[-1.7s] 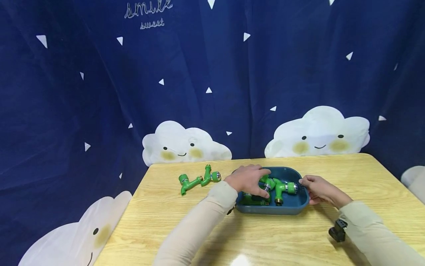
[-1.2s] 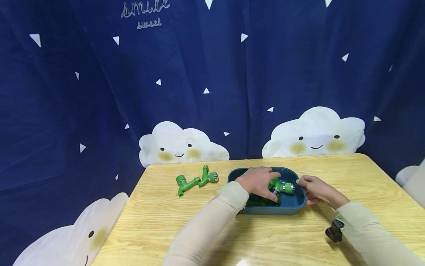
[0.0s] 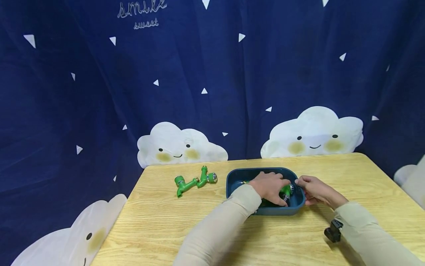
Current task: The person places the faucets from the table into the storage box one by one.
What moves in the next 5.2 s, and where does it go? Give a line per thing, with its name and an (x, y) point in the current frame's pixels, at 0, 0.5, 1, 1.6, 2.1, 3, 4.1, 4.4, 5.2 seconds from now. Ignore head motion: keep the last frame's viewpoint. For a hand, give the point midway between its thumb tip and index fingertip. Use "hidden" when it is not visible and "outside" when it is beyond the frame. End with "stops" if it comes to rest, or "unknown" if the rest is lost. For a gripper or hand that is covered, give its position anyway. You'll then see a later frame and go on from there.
left hand: (292, 194) (291, 195) (288, 195) (286, 195) (287, 195) (278, 185) (250, 174) (238, 167) (214, 174)

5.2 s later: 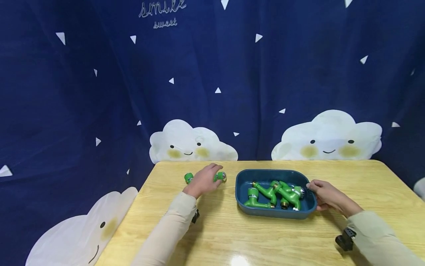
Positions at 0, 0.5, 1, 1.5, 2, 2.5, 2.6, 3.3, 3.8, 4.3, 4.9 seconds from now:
green faucet with chrome cap: (218, 176) (219, 177) (221, 177) (219, 176) (218, 173) (218, 170) (218, 171) (217, 173) (218, 172) (222, 168) (238, 166)
left hand: (224, 173) (225, 174) (227, 175) (226, 180) (222, 175) (219, 175) (218, 175) (217, 174) (222, 169) (225, 166) (241, 164)

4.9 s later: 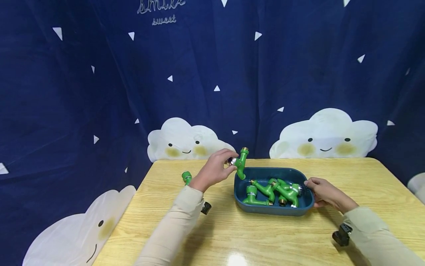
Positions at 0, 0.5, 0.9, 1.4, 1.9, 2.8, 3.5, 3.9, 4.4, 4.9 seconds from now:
green faucet with chrome cap: (240, 163) (256, 165) (263, 170) (266, 173) (265, 181) (265, 186) (263, 186) (261, 187) (262, 188) (266, 189)
left hand: (240, 162) (255, 163) (263, 167) (266, 171) (265, 178) (266, 181) (264, 180) (258, 183) (259, 183) (265, 188)

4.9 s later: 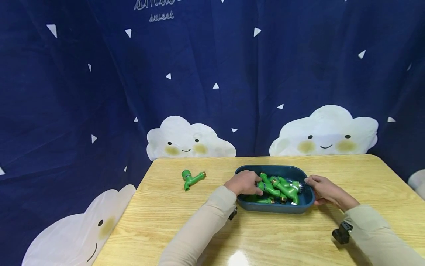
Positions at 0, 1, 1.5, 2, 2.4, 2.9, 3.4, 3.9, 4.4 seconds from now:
green faucet with chrome cap: (191, 180) (191, 180) (191, 180) (191, 180) (197, 179) (199, 177) (202, 175) (201, 179) hidden
left hand: (265, 186) (246, 175) (227, 171) (207, 167) (199, 170) (196, 170) (197, 171) (198, 172) (204, 172)

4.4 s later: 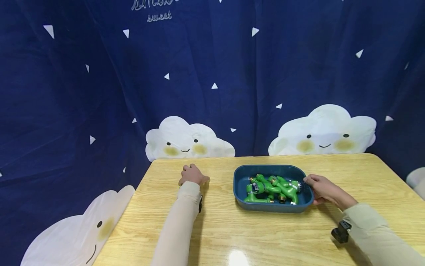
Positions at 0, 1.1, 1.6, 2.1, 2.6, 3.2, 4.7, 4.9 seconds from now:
green faucet with chrome cap: hidden (198, 173) (199, 173) (202, 170) (211, 167) (222, 165) (259, 173) (259, 173)
left hand: (203, 172) (204, 175) (204, 176) (209, 170) (220, 167) (229, 166) (268, 175) (269, 175)

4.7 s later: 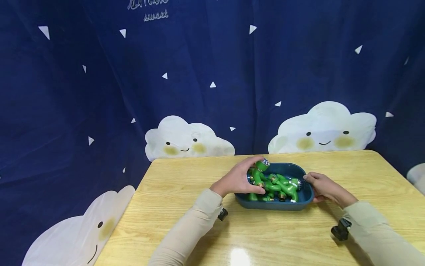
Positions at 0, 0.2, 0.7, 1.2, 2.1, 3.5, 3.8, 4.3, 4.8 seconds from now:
green faucet with chrome cap: (257, 173) (257, 173) (261, 176) (263, 177) (270, 175) (257, 176) (256, 176) (253, 181) (250, 184)
left hand: (267, 174) (268, 174) (273, 177) (274, 179) (279, 179) (263, 180) (260, 181) (256, 185) (256, 181)

